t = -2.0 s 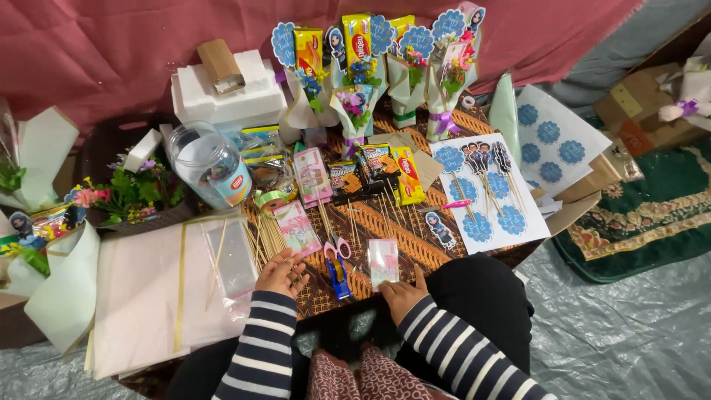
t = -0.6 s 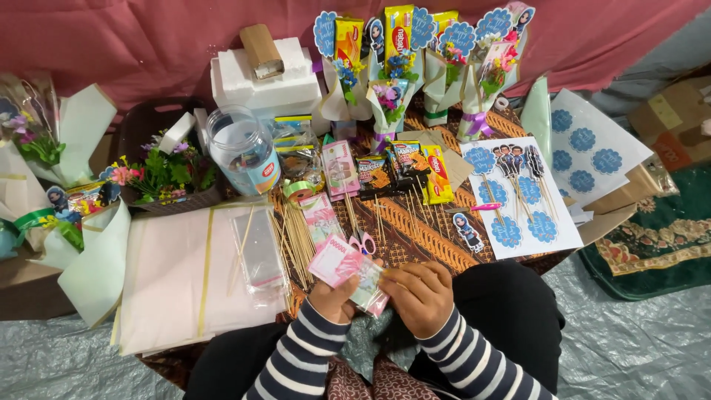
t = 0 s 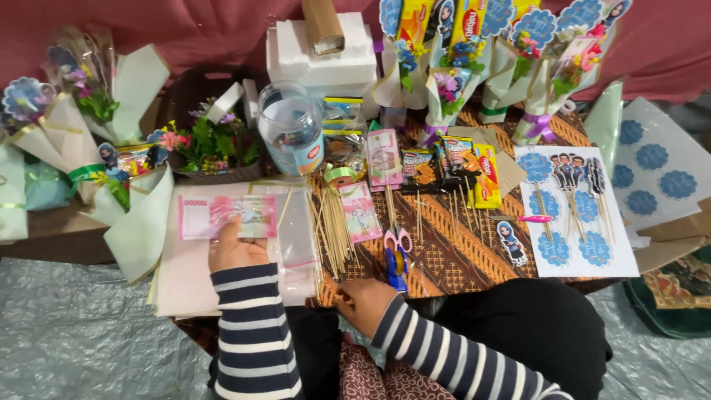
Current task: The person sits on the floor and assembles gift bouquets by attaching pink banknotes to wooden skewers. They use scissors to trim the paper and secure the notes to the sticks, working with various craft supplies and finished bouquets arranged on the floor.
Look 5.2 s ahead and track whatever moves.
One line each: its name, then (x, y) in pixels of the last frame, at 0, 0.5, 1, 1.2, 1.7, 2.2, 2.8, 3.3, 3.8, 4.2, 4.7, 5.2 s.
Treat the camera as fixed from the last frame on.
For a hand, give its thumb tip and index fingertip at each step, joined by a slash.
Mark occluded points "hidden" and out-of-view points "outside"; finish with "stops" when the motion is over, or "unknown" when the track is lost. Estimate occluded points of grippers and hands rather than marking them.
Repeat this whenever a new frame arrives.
pink banknote in clear sleeve: (228, 217) (187, 238) (229, 217) (317, 211) (394, 262) (366, 248) (368, 251) (378, 257) (389, 260) (389, 260) (340, 231) (392, 226)
wooden skewer: (281, 219) (278, 226) (367, 260) (415, 279) (413, 303) (388, 285) (383, 285) (393, 298) (402, 300) (403, 299) (364, 270) (410, 267)
left hand: (232, 219)/(229, 218) (184, 236)/(186, 234) (237, 228)/(230, 222) (314, 227)/(315, 217) (402, 283)/(398, 274) (378, 268)/(371, 256) (374, 266)/(370, 257) (383, 274)/(379, 259) (393, 275)/(389, 264) (393, 275)/(389, 264) (348, 244)/(345, 238) (393, 232)/(386, 224)
right hand: (340, 294)/(345, 288) (285, 251)/(274, 245) (352, 256)/(348, 252) (420, 265)/(415, 262) (414, 318)/(411, 309) (405, 315)/(397, 319) (398, 313)/(389, 317) (400, 305)/(395, 290) (403, 298)/(399, 297) (402, 299)/(399, 298) (434, 279)/(427, 274) (393, 292)/(410, 270)

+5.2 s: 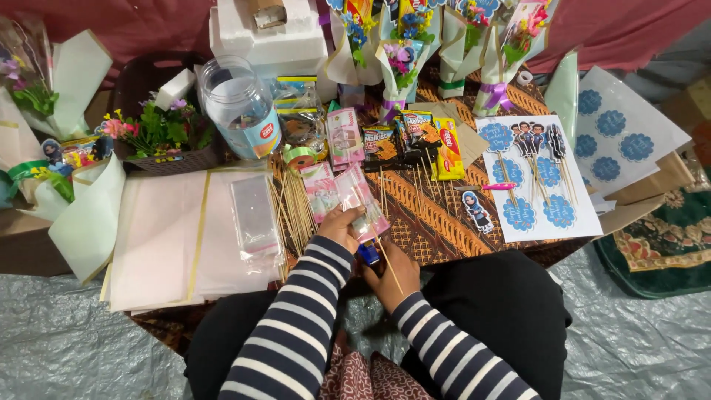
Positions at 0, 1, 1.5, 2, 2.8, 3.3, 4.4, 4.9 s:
strip of clear tape: hidden hidden (378, 268) (379, 272) (380, 271) (379, 269) (377, 271) (377, 306)
left hand: (361, 210)/(355, 203) (368, 208)/(359, 202) (370, 205)/(361, 198) (368, 205)/(360, 199) (380, 209)/(373, 205) (369, 215)/(364, 204) (375, 211)/(368, 210) (374, 208)/(368, 203)
right hand: (364, 270)/(380, 248) (382, 259)/(384, 268) (388, 281)/(387, 282) (389, 288)/(388, 288) (382, 285)/(382, 284) (380, 283)/(381, 283) (377, 283)/(379, 285) (375, 315)/(377, 316)

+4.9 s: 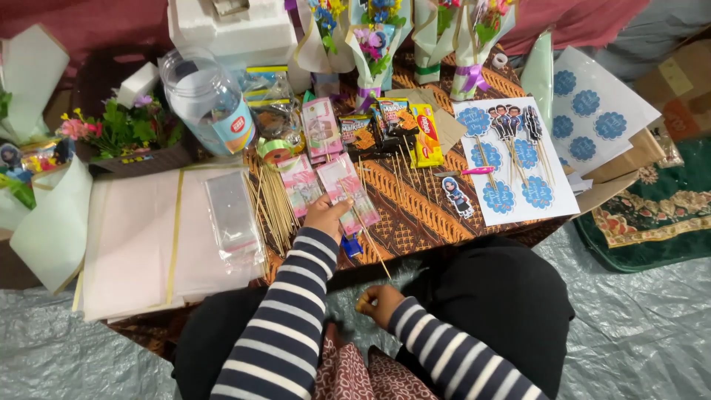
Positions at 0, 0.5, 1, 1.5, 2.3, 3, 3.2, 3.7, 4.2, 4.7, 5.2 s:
pink banknote in clear sleeve: (348, 194) (323, 202) (353, 218) (367, 232) (379, 245) (375, 243) (354, 226) (363, 223) (373, 207) (362, 200) (367, 201)
wooden skewer: (366, 231) (344, 254) (368, 257) (365, 249) (371, 258) (364, 269) (355, 264) (359, 266) (363, 256) (357, 247) (361, 247)
strip of clear tape: (361, 298) (402, 243) (402, 205) (387, 221) (383, 224) (413, 197) (436, 174) (380, 138) (401, 112) (413, 141) (372, 212)
left hand: (349, 199)/(343, 194) (325, 210)/(327, 196) (355, 231)/(355, 220) (368, 242)/(373, 229) (369, 253)/(376, 243) (367, 253)/(369, 244) (355, 240)/(351, 237) (361, 238)/(356, 240) (369, 251)/(367, 238) (358, 241)/(356, 231) (364, 242)/(363, 235)
right hand: (360, 307)/(363, 307) (404, 255)/(402, 250) (420, 211)/(399, 202) (403, 223)/(372, 213) (380, 239)/(378, 211) (417, 202)/(415, 190) (437, 181)/(436, 167) (369, 207)/(390, 131) (384, 190)/(409, 119) (405, 183)/(417, 147) (383, 219)/(377, 212)

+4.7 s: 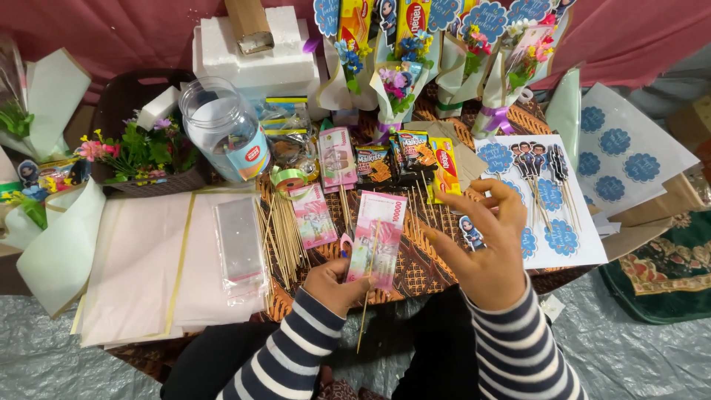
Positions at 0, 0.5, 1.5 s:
strip of clear tape: (434, 192) (387, 259) (381, 247)
right hand: (424, 236)/(438, 199) (398, 269)/(392, 260) (390, 256)/(388, 244)

